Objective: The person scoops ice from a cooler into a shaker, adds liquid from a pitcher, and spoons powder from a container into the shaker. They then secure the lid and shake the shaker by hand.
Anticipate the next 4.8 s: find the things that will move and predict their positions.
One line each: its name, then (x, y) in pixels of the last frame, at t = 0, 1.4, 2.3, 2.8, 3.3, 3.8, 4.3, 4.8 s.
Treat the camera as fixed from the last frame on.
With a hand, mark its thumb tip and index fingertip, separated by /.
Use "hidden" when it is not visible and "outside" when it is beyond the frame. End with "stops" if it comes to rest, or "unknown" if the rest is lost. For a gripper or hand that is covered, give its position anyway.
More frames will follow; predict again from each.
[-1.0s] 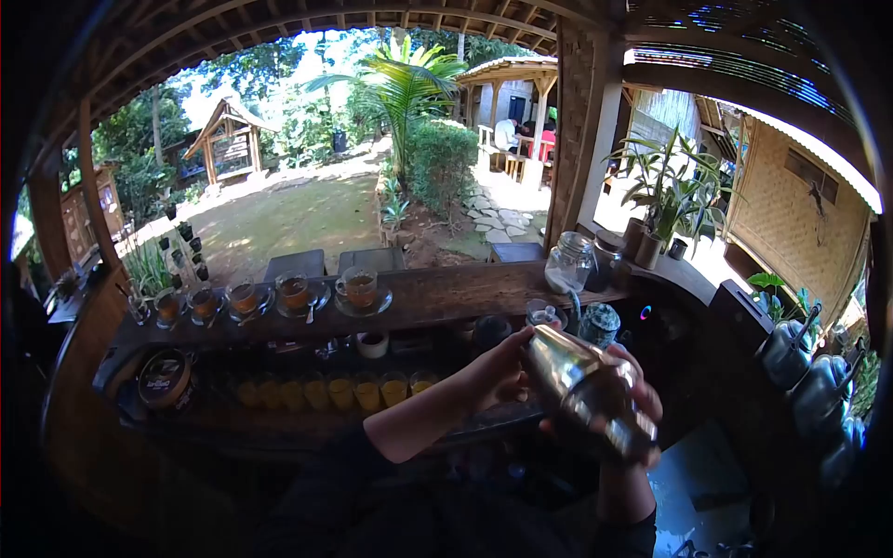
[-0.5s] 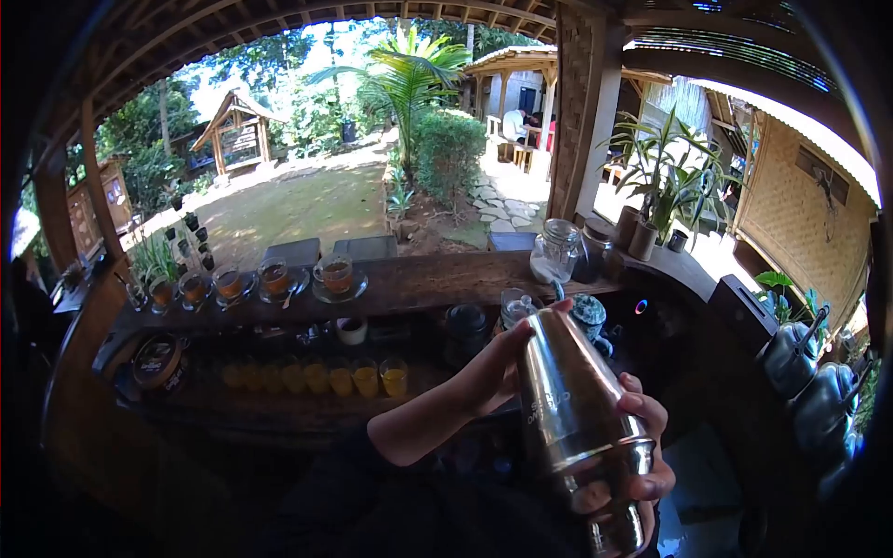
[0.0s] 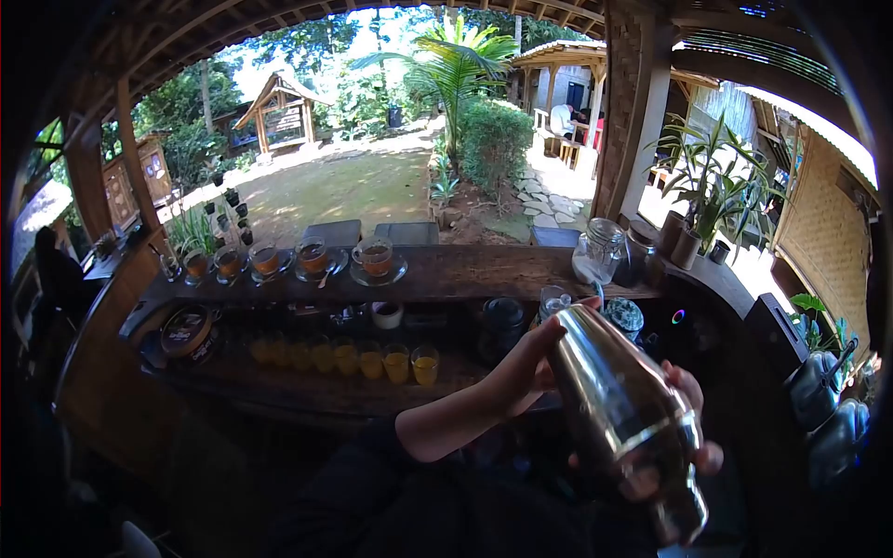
stainless steel cocktail shaker: (624, 413) (207, 316) (181, 311) (183, 337) (189, 361) (217, 398) (291, 370) (294, 321)
left hand: (553, 312)/(590, 306) (219, 307)/(240, 303) (184, 308)/(196, 296) (199, 309)/(215, 304) (190, 307)/(206, 295) (208, 315)/(233, 300) (288, 339)/(313, 324) (289, 330)/(309, 316)
right hand: (709, 448)/(666, 382) (207, 363)/(171, 346) (179, 347)/(153, 321) (183, 361)/(151, 356) (200, 391)/(162, 407) (237, 448)/(211, 475) (305, 416)/(265, 393) (295, 378)/(268, 318)

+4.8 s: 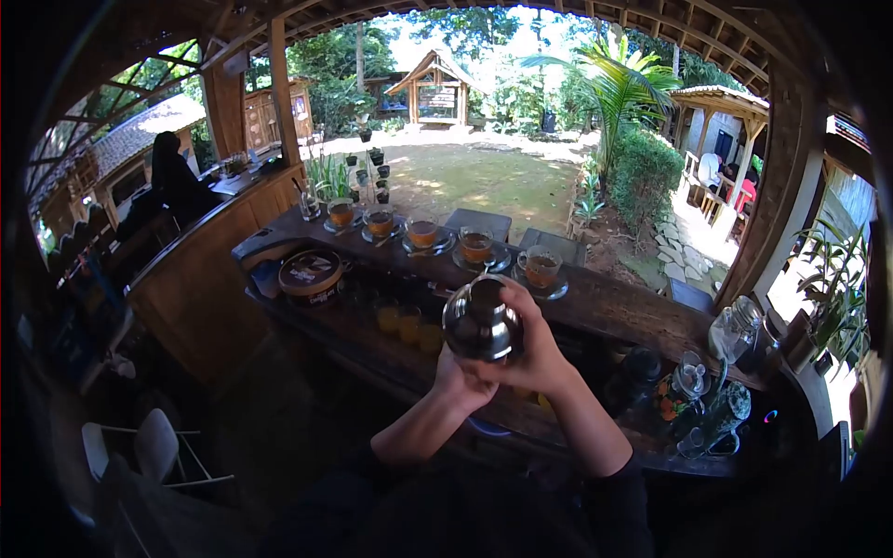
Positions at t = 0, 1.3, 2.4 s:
stainless steel cocktail shaker: (483, 322) (389, 326) (450, 337)
left hand: (459, 323)/(487, 317) (390, 277)/(420, 277) (431, 345)/(458, 341)
right hand: (472, 385)/(481, 321) (380, 367)/(364, 350) (440, 403)/(451, 330)

